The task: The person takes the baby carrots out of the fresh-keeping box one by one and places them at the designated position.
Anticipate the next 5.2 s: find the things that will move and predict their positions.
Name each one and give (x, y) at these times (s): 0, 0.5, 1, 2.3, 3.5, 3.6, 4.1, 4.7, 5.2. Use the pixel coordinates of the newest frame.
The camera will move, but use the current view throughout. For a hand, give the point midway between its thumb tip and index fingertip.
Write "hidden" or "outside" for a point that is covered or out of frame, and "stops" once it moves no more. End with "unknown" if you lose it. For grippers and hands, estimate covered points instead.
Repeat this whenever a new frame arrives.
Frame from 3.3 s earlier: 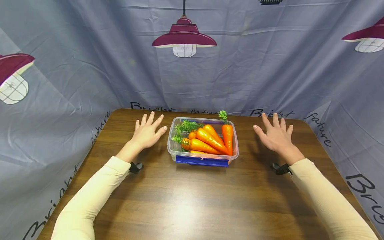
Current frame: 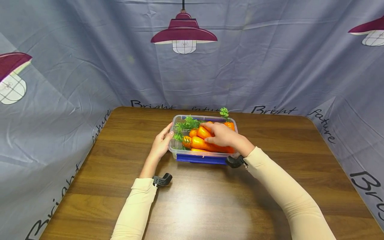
orange carrot with green top: (208, 137) (209, 136) (210, 137) (255, 134) (251, 146) (251, 145) (243, 144) stops
right hand: (206, 132) (207, 133) (208, 131) (258, 124) (255, 138) (255, 137) (256, 136) (257, 134) (254, 122)

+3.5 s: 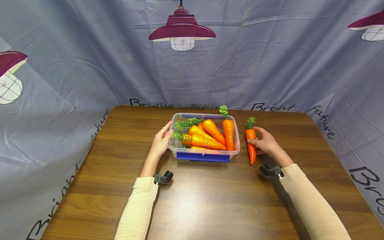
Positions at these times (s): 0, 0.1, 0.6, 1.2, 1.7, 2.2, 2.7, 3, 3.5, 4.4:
orange carrot with green top: (251, 143) (251, 142) (243, 141) stops
orange carrot with green top: (214, 131) (214, 131) (214, 131) (214, 131) (214, 131) (214, 131) (214, 131) (205, 127) (206, 127) (213, 116)
right hand: (255, 135) (255, 135) (256, 134) (256, 131) (253, 119) (229, 115) (213, 120) (210, 125) (211, 125) (218, 108)

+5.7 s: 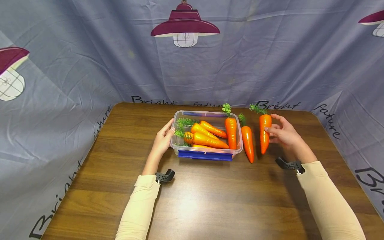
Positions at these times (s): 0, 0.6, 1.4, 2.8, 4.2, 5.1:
orange carrot with green top: (265, 131) (262, 139) (259, 141) (256, 137) stops
orange carrot with green top: (231, 132) (231, 132) (231, 132) (231, 132) (229, 133) (219, 134)
right hand: (270, 122) (267, 131) (266, 133) (265, 120) (234, 123) (220, 130)

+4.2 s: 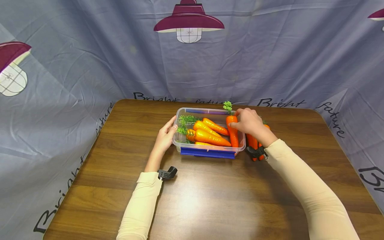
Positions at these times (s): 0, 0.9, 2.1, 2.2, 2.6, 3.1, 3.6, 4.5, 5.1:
orange carrot with green top: (233, 131) (223, 132) (226, 125) (226, 123) (246, 118) (273, 126) (279, 135) (277, 141) (273, 140)
right hand: (237, 120) (223, 128) (226, 115) (228, 113) (251, 107) (278, 116) (285, 126) (284, 132) (284, 132)

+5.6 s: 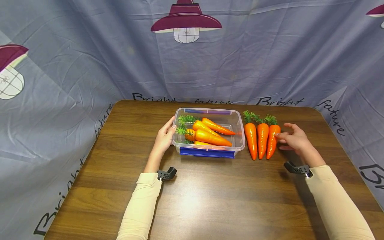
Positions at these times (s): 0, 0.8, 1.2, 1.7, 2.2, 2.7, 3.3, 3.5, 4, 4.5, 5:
orange carrot with green top: (210, 138) (210, 138) (210, 138) (208, 137) (208, 137) (209, 136) (221, 121) (228, 121) (246, 118) (267, 122) (284, 132)
right hand: (285, 130) (247, 109) (218, 118) (208, 134) (207, 138) (209, 133) (222, 112) (229, 111) (250, 108) (274, 114) (292, 125)

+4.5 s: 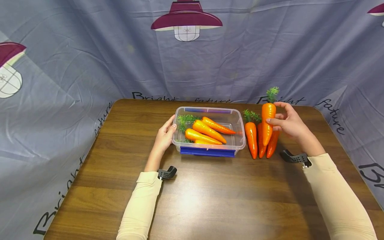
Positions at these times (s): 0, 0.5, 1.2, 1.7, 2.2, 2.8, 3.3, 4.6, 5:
orange carrot with green top: (268, 121) (285, 131) (288, 139) stops
right hand: (274, 113) (292, 124) (292, 132) (292, 132) (295, 131) (292, 133) (293, 131) (261, 110) (228, 117)

